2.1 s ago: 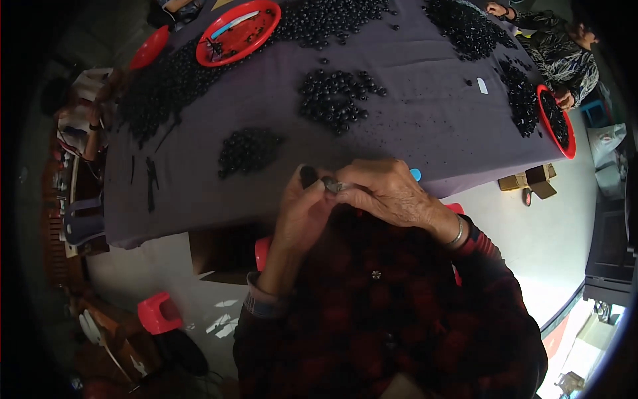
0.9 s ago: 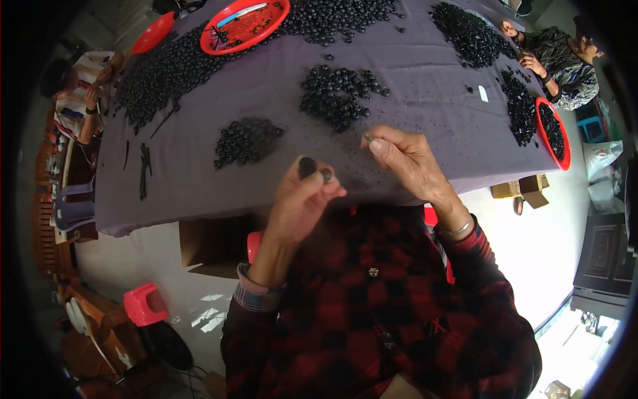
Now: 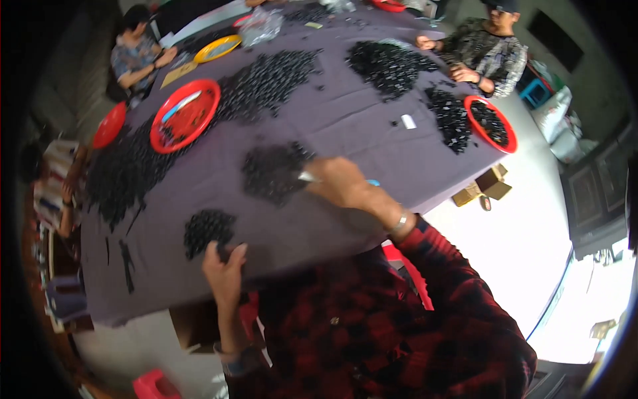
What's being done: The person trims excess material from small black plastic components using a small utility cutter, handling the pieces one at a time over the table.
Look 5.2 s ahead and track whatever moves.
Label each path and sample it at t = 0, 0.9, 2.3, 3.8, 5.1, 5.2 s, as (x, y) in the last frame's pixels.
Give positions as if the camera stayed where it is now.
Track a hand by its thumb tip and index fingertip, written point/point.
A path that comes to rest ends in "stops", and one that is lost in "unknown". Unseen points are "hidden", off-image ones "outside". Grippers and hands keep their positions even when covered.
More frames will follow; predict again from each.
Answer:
small utility cutter with blue and white handle: (309, 178) (286, 243) (292, 247) (295, 245) (309, 223) (309, 194)
small round black plastic piece: hidden hidden hidden (277, 246) (289, 254) (269, 248)
left hand: (243, 245)/(235, 249) (268, 250)/(270, 240) (279, 259)/(278, 240) (268, 248)/(270, 241) (279, 255)/(280, 249) (266, 248)/(261, 248)
right hand: (314, 187)/(317, 179) (281, 259)/(269, 251) (284, 266)/(286, 256) (290, 258)/(291, 247) (294, 235)/(298, 233) (300, 207)/(305, 201)

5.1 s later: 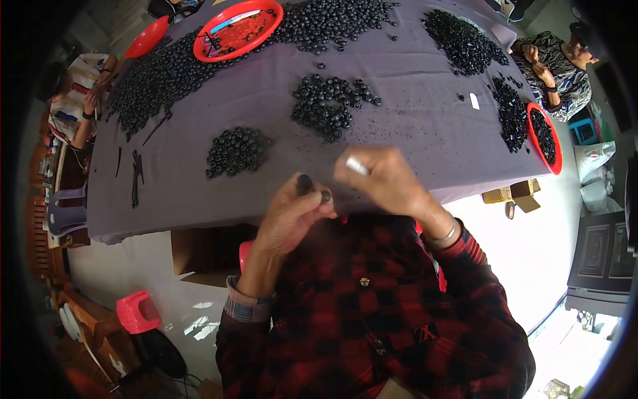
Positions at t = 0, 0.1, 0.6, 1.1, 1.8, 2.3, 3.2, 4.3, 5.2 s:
small utility cutter with blue and white handle: (359, 167) (363, 136) (346, 130) (346, 190) (353, 175) (335, 189) (340, 192) (339, 159) (344, 169)
small round black plastic piece: (326, 196) (303, 184) hidden hidden hidden hidden hidden hidden hidden
small round black plastic piece: hidden hidden hidden hidden (326, 194) (313, 182) hidden hidden hidden
left hand: (316, 193)/(316, 188) (300, 183)/(295, 181) (264, 163)/(246, 164) (326, 189)/(315, 188) (322, 191)/(317, 186) (303, 181)/(302, 176) (316, 192)/(312, 186) (299, 170)/(294, 171) (310, 181)/(308, 179)
right hand: (339, 175)/(343, 174) (350, 148)/(355, 143) (345, 137)/(346, 130) (334, 195)/(330, 184) (332, 202)/(332, 193) (327, 197)/(329, 184) (323, 207)/(326, 193) (320, 172)/(321, 163) (319, 189)/(319, 187)

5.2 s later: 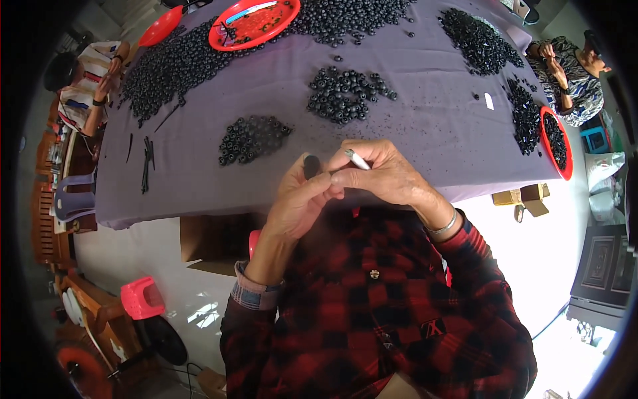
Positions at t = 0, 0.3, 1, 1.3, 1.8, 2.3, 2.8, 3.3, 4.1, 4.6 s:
small utility cutter with blue and white handle: (360, 162) (358, 154) (348, 180) (348, 180) (349, 179) (359, 153) (377, 123) (358, 125) (333, 190) (347, 178)
left hand: (325, 172)/(323, 171) (328, 174)/(327, 172) (316, 170)/(317, 170) (317, 171)/(320, 169) (319, 172)/(321, 169) (326, 177)/(326, 173) (316, 175)/(306, 176) (273, 148)/(263, 156) (330, 190)/(330, 170) (324, 181)/(331, 171)
right hand: (334, 181)/(334, 179) (336, 169)/(333, 177) (341, 190)/(341, 180) (342, 189)/(342, 180) (342, 189)/(345, 180) (352, 164)/(350, 160) (369, 136)/(375, 132) (357, 134)/(362, 125) (341, 196)/(342, 183) (339, 199)/(340, 189)

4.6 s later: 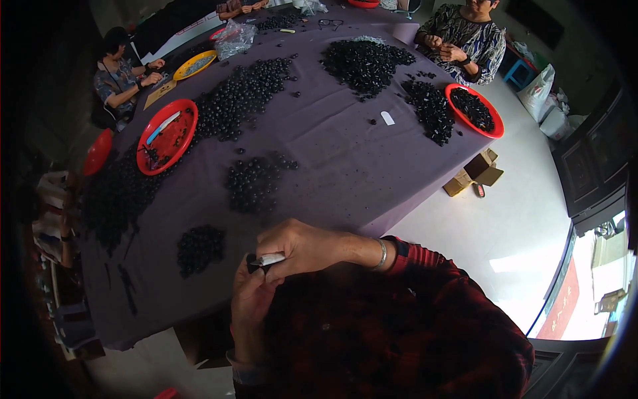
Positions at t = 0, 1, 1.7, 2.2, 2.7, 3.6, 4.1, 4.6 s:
small utility cutter with blue and white handle: (272, 259) (274, 246) (277, 260) (279, 238) (286, 211) (268, 263) (267, 261) (272, 236)
left hand: (260, 267)/(263, 255) (253, 264)/(250, 260) (255, 267)/(253, 260) (257, 263)/(253, 257) (244, 260)/(237, 262) (264, 263)/(256, 254) (257, 268)/(258, 253) (260, 263)/(258, 248)
right hand: (272, 278)/(271, 271) (274, 258)/(269, 250) (274, 266)/(272, 257) (274, 252)/(276, 241) (283, 222)/(283, 214) (270, 266)/(264, 258) (266, 279)/(264, 269) (264, 263)/(261, 264)

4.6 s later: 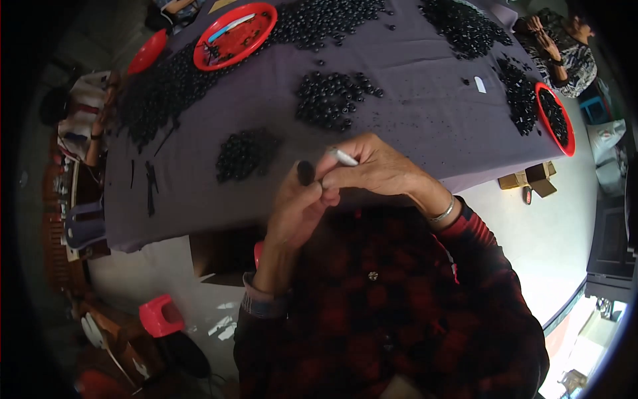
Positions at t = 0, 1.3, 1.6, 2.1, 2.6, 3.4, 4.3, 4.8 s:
small utility cutter with blue and white handle: (346, 159) (362, 125) (376, 121) (352, 122) (352, 173) (353, 184) (340, 185) (353, 153)
left hand: (319, 185)/(321, 168) (317, 185)/(310, 178) (273, 175)/(261, 178) (271, 163)/(258, 177) (323, 181)/(330, 175) (332, 194)/(333, 180) (310, 182)/(312, 174) (320, 190)/(316, 185)
right hand: (327, 186)/(322, 186) (359, 129)/(363, 131) (369, 129)/(378, 122) (351, 132)/(354, 122) (339, 186)/(344, 176) (331, 203)/(340, 193) (332, 199)/(337, 186) (353, 151)/(354, 154)

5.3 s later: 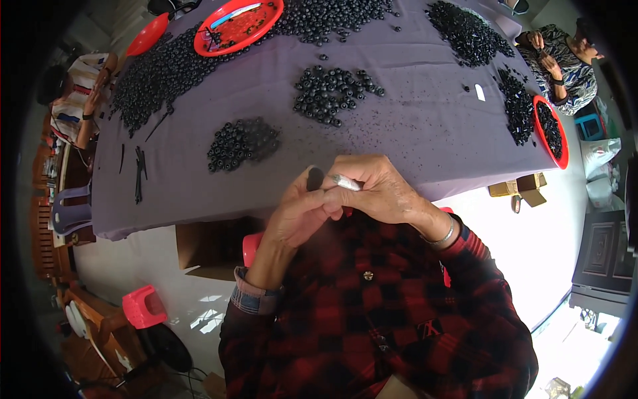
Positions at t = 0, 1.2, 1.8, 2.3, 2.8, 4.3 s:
small utility cutter with blue and white handle: (348, 184) (346, 175) (354, 157) (333, 177) (331, 177) (383, 140)
small round black plastic piece: hidden (324, 182) (325, 180) (311, 172) (311, 173) hidden
left hand: (328, 192)/(330, 182) (318, 176)/(308, 172) (318, 178)/(320, 171) (300, 173)/(301, 164) (302, 175)/(304, 166) (258, 141)/(236, 138)
right hand: (328, 196)/(333, 198) (328, 190)/(328, 174) (329, 179)/(329, 175) (323, 189)/(326, 179) (320, 186)/(325, 179) (378, 145)/(390, 143)

